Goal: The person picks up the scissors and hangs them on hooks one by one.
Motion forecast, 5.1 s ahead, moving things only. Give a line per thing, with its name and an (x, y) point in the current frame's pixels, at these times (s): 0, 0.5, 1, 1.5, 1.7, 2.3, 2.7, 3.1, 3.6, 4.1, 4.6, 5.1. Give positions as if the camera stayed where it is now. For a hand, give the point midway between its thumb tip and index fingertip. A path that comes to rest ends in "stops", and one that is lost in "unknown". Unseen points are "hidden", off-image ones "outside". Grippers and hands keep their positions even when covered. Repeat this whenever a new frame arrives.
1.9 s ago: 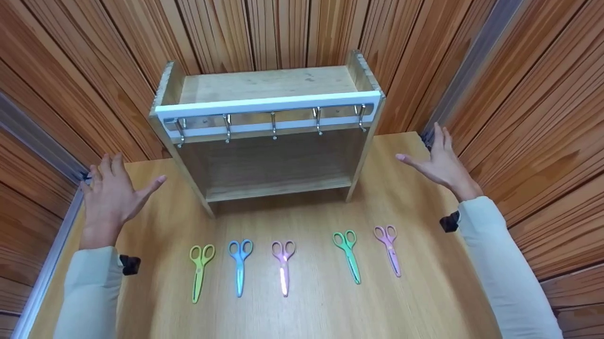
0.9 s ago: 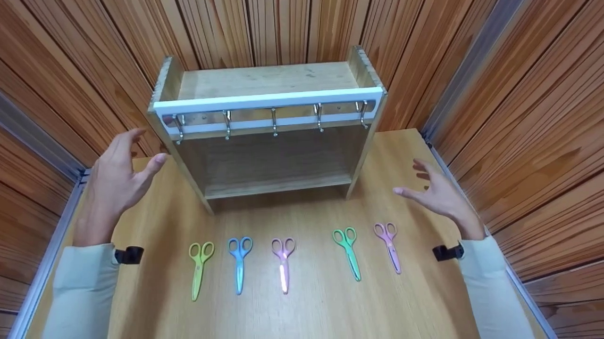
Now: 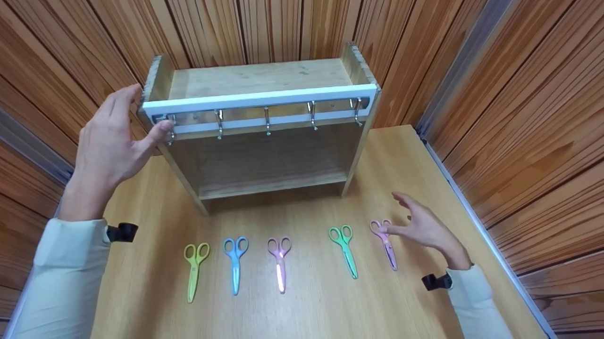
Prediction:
pink scissors: (386, 241) (386, 241) (386, 241) (384, 239) (382, 238) (387, 231) (379, 220) (369, 211) (372, 194) (365, 173) (363, 154) (365, 143)
left hand: (162, 105) (165, 99) (172, 94) stops
right hand: (391, 211) (384, 230) (385, 231) (386, 235) (386, 237) (385, 230) (378, 221) (367, 214) (366, 194) (360, 171) (356, 149) (359, 134)

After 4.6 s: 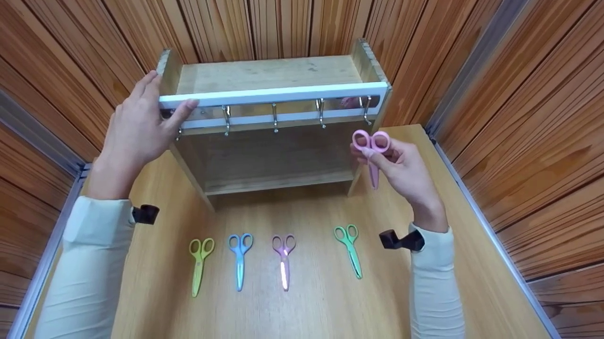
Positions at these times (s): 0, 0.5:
right hand: (365, 149) (368, 133)

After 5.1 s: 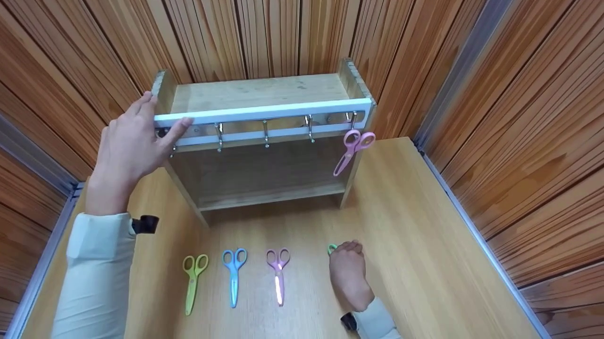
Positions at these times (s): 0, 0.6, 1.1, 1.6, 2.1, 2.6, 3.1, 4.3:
green scissors: (337, 256) (337, 258) (331, 242) (325, 225) (328, 207) (325, 191) (320, 167) (316, 158)
right hand: (348, 247) (349, 255) (332, 247) (319, 223) (320, 206) (318, 189) (313, 166) (312, 153)

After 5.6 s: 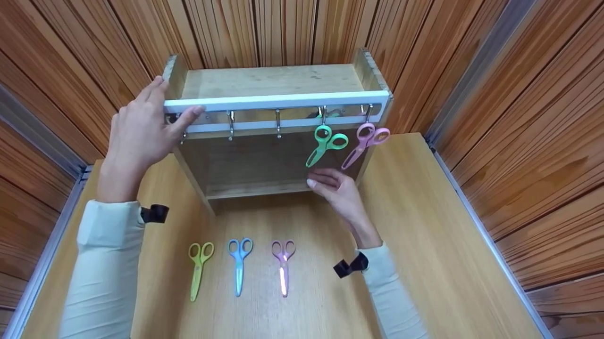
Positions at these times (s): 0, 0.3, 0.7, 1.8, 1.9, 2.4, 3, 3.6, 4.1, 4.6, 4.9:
pink scissors: (283, 264) (283, 264) (283, 264) (283, 264) (283, 264) (280, 259) (277, 265) (272, 257) (274, 238) (279, 213) (284, 198)
right hand: (316, 179) (307, 197) (292, 222) (289, 250) (290, 250) (289, 248) (285, 257) (274, 266) (273, 243) (275, 215) (279, 197)

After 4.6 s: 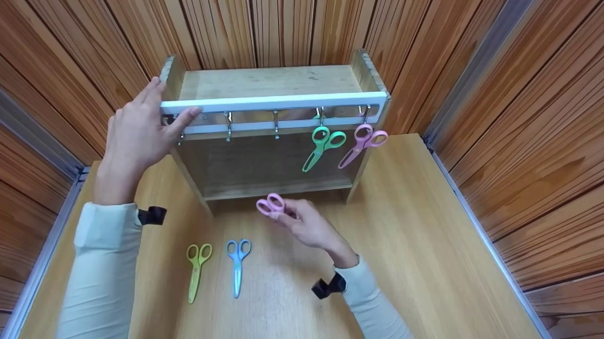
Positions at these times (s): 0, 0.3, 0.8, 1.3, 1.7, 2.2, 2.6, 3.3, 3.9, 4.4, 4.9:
pink scissors: (277, 214) (281, 198) (284, 174) (288, 154) (290, 151) (286, 155) (280, 151) stops
left hand: (186, 96) (185, 97) (186, 96) (185, 96) (185, 96) (186, 96) (186, 96) (184, 95) (162, 131) (196, 201) (224, 236)
right hand: (273, 216) (277, 198) (277, 171) (280, 149) (282, 143) (282, 148) (289, 151) (312, 161) (362, 132) (377, 105) (372, 80)

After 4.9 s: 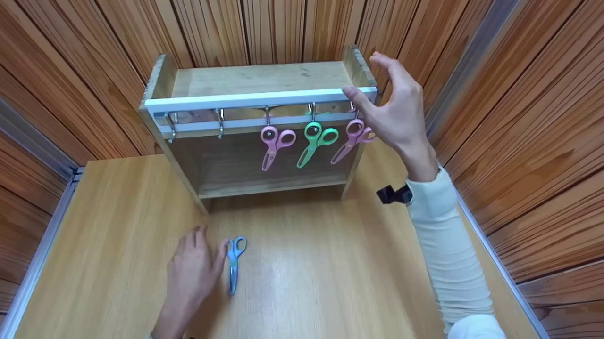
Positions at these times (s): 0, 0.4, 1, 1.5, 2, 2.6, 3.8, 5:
blue scissors: (233, 260) (233, 260) (233, 260) (236, 258) (237, 255) (235, 244) (239, 208) (226, 156)
left hand: (219, 234) (233, 247) (239, 255) (239, 253) (233, 250) (238, 251) (249, 205) (238, 157)
right hand: (363, 75) (354, 74) (349, 71) unknown

